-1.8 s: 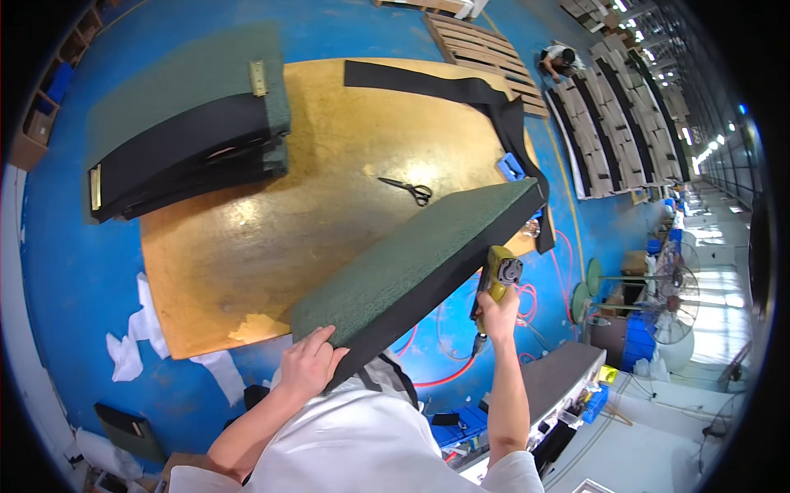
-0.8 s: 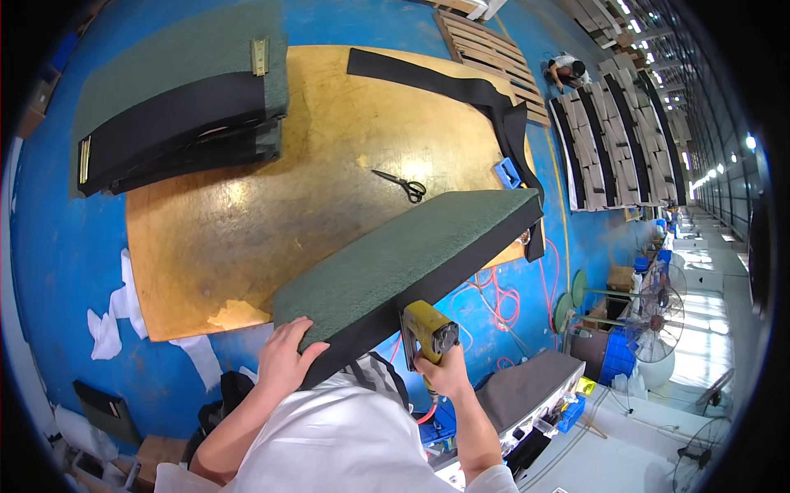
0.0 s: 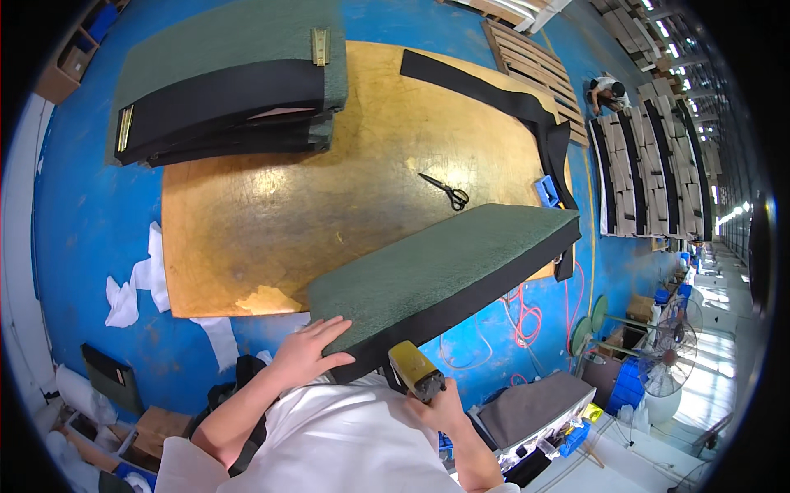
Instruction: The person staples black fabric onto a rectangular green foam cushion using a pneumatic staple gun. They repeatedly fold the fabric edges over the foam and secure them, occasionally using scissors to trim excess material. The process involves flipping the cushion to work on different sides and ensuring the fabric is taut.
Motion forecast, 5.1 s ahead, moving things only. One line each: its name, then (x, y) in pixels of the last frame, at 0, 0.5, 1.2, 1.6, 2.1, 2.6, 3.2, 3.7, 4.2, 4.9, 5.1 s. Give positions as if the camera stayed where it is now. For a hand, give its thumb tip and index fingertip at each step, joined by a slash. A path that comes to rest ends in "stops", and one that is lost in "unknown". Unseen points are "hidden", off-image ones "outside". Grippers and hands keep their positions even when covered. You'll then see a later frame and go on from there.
green cushion with black fabric strip: (442, 276) (439, 279) (437, 278) (435, 276) (437, 275) (440, 239) (415, 252) (376, 283) (349, 227) (272, 286) (291, 290)
yellow pneumatic staple gun: (415, 373) (398, 387) (380, 397) (368, 404) (371, 386) (466, 336) (471, 264) (482, 256) stops
left hand: (352, 358)/(346, 323) (339, 366)/(346, 332) (331, 371)/(348, 335) (328, 372)/(347, 336) (325, 361)/(341, 330) (331, 305)/(329, 276) (411, 309)/(413, 255) (376, 348)/(352, 308) (288, 298)/(241, 266) (263, 379)/(250, 375) (299, 377)/(304, 371)
right hand: (409, 396)/(412, 391) (397, 409)/(398, 374) (380, 419)/(379, 377) (374, 422)/(369, 383) (376, 407)/(375, 373) (455, 346)/(460, 340) (464, 277)/(476, 270) (461, 227)/(456, 213) (474, 284)/(469, 277) (476, 345)/(473, 340) (476, 333)/(472, 326)

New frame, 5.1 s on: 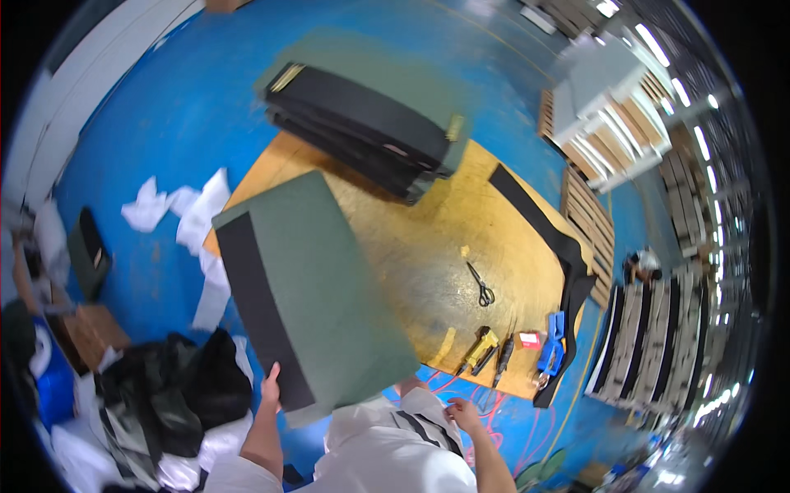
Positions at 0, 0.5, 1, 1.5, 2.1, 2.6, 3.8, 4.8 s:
green cushion with black fabric strip: (311, 296) (314, 275) (318, 276) (367, 278) (352, 270) stops
left hand: (276, 365)/(280, 366) (297, 349)/(292, 361) (300, 352)/(309, 355) (428, 375)/(427, 364) (426, 339)/(424, 306) (430, 335)/(428, 302) (461, 361)/(470, 336) (430, 337)/(432, 303)
right hand: (449, 409)/(447, 403) (442, 396)/(439, 392) (394, 359)/(395, 363) (461, 352)/(461, 349) (494, 356)/(509, 351) (496, 367)/(498, 353) (485, 357)/(495, 337) (495, 358)/(511, 350)

